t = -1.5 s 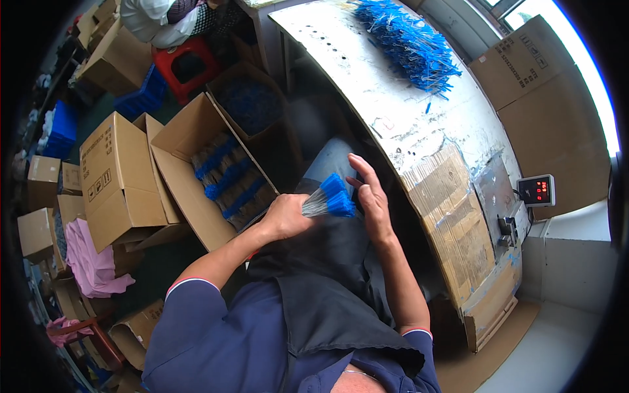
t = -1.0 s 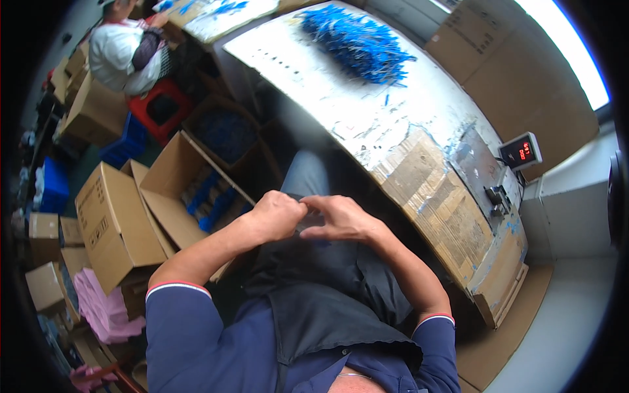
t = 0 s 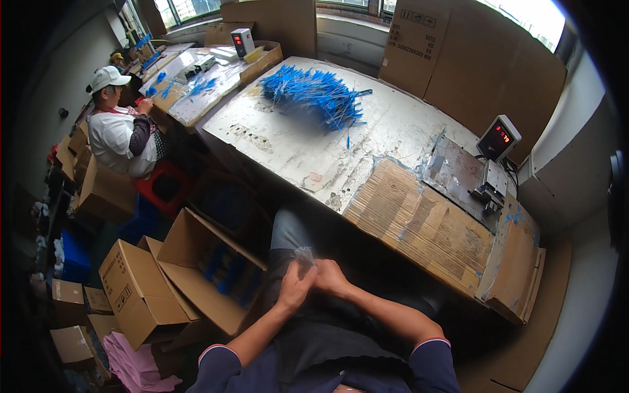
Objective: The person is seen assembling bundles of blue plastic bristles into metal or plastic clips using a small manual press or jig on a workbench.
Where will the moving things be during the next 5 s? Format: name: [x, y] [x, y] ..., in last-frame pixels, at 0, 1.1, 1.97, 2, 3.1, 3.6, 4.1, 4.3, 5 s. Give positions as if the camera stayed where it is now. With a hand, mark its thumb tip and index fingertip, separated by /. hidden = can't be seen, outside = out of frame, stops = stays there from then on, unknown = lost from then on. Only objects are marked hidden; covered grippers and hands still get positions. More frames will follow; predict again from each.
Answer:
bundle of blue-tipped metal pins: [305, 261] [283, 245] [222, 282] [224, 284] [218, 278] stops
left hand: [312, 266]/[305, 256] [298, 245]/[300, 240] [226, 270]/[232, 274] [226, 273]/[233, 277] [222, 275]/[217, 284] [221, 275]/[216, 281] [241, 277]/[229, 271] [242, 278]/[230, 271] [237, 284]/[223, 280]
right hand: [305, 271]/[308, 272] [302, 267]/[301, 247] [278, 178]/[267, 155] [277, 175]/[266, 153] [265, 148]/[249, 134] stops

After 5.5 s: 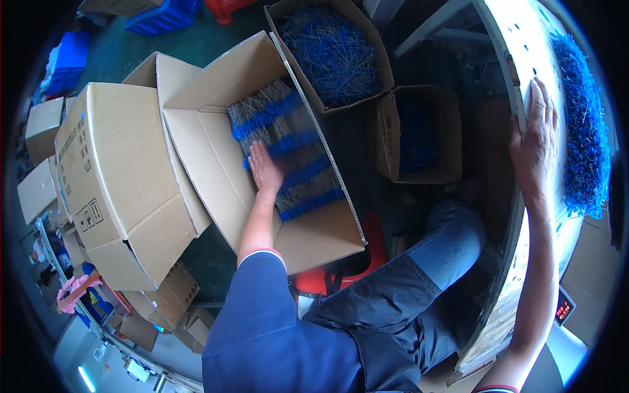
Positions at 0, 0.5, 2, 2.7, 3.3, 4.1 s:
open cardboard box with rows of blue pins: [265, 152] [265, 152] [266, 191] [269, 181] [267, 178] [316, 200]
left hand: [279, 163]/[259, 142] [283, 160]/[271, 139] [330, 241]/[328, 229] [310, 235]/[308, 230] [316, 241]/[313, 230] [498, 255]/[493, 243]

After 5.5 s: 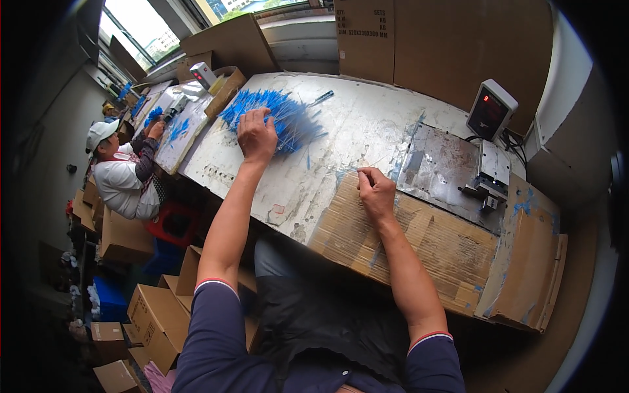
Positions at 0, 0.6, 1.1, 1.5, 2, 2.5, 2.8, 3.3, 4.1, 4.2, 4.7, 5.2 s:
loose handful of blue-tipped pins: hidden hidden hidden hidden [271, 109] [269, 93] [261, 87] [242, 78] [311, 107] [326, 120] [358, 165] [347, 166]
left hand: [271, 119]/[267, 111] [242, 111]/[238, 109] [285, 124]/[263, 100] [288, 122]/[268, 110] [282, 120]/[272, 111] [273, 106]/[260, 90] [268, 98]/[256, 80] [254, 86]/[245, 69] [326, 115]/[324, 95] [341, 130]/[340, 111] [366, 162]/[363, 149] [335, 159]/[328, 142]
right hand: [361, 173]/[360, 171] [362, 176]/[361, 174] [361, 175]/[360, 173] [363, 176]/[362, 175] [361, 176]/[360, 174] [360, 176]/[359, 174] [360, 176]/[359, 174] [361, 176]/[361, 173] [318, 128]/[318, 124] [335, 142]/[333, 139] [366, 177]/[370, 179] [377, 170]/[377, 175]

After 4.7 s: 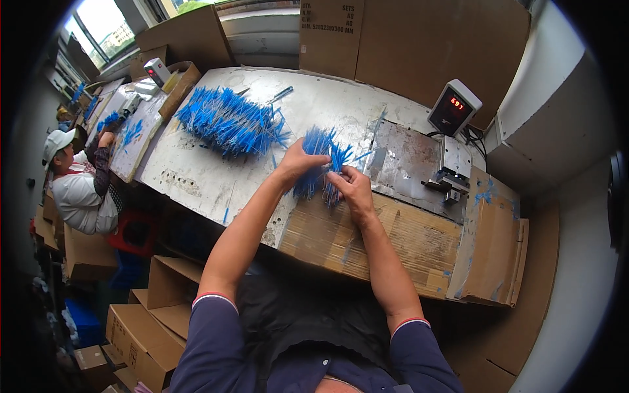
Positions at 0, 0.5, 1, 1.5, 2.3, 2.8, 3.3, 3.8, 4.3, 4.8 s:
small bunch of blue-tipped pins: hidden [353, 163] [379, 163] [327, 192] [338, 176] [372, 161] [346, 169] [331, 183] [329, 187] [327, 190]
left hand: [329, 160]/[324, 146] [297, 158]/[289, 141] [228, 212]/[222, 211] [276, 200]/[273, 198] [325, 183]/[321, 178] [315, 202]/[307, 200] [289, 206]/[287, 204] [261, 217]/[261, 216] [269, 218]/[270, 218] [316, 206]/[318, 208]
right hand: [329, 174]/[332, 175] [340, 167]/[339, 171] [373, 161]/[370, 160] [332, 189]/[329, 184] [342, 184]/[337, 183] [372, 172]/[366, 170] [345, 178]/[344, 175] [330, 195]/[323, 192] [296, 223]/[290, 218] [328, 199]/[321, 198]

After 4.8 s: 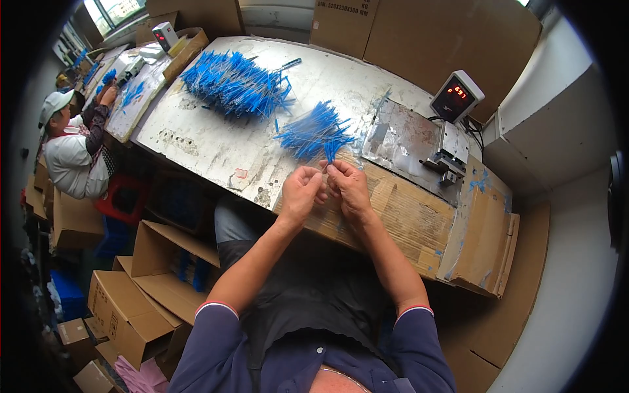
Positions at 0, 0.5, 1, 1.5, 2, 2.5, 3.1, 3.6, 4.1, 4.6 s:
small bunch of blue-tipped pins: [330, 157] [382, 135] [367, 138] [365, 143] [393, 142] [382, 144] [378, 144] [352, 154] stops
left hand: [318, 172]/[319, 174] [308, 140]/[311, 129] [288, 134]/[299, 129] [298, 148]/[298, 148] [335, 159]/[329, 152] [321, 149]/[320, 144] [323, 145]/[323, 142] [325, 159]/[331, 157] [303, 142]/[301, 138] [341, 163]/[342, 153]
right hand: [330, 166]/[323, 165] [375, 144]/[368, 140] [364, 148]/[358, 144] [359, 151]/[352, 150] [384, 145]/[375, 144] [372, 148]/[367, 147] [372, 149]/[365, 148] [343, 168]/[340, 165] [344, 165]/[338, 160] [347, 158]/[339, 156]

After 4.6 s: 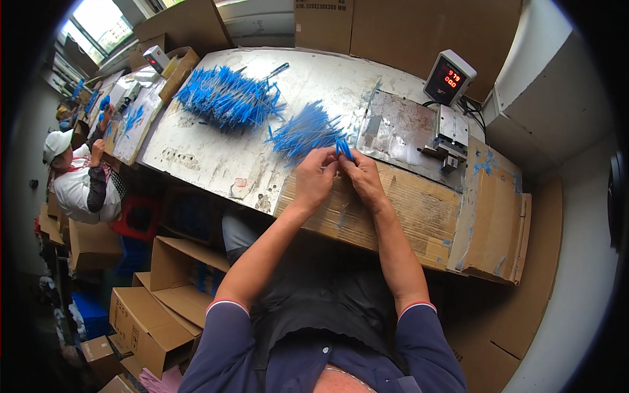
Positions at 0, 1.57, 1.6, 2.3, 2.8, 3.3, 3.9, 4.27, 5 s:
small bunch of blue-tipped pins: [344, 150] [344, 121] [344, 120] [385, 115] [407, 130] [396, 129] [398, 134] [368, 138] [371, 135]
left hand: [336, 161]/[336, 151] [323, 147]/[312, 119] [322, 147]/[313, 119] [323, 145]/[322, 121] [328, 151]/[318, 121] [346, 151]/[349, 141] [319, 136]/[326, 139] [307, 122]/[311, 122] [332, 134]/[338, 133]
right hand: [340, 156]/[333, 154] [331, 123]/[334, 129] [331, 122]/[334, 128] [369, 112]/[372, 117] [393, 124]/[396, 129] [383, 128]/[388, 135] [384, 131]/[385, 134] [351, 142]/[353, 147] [355, 137]/[351, 138]

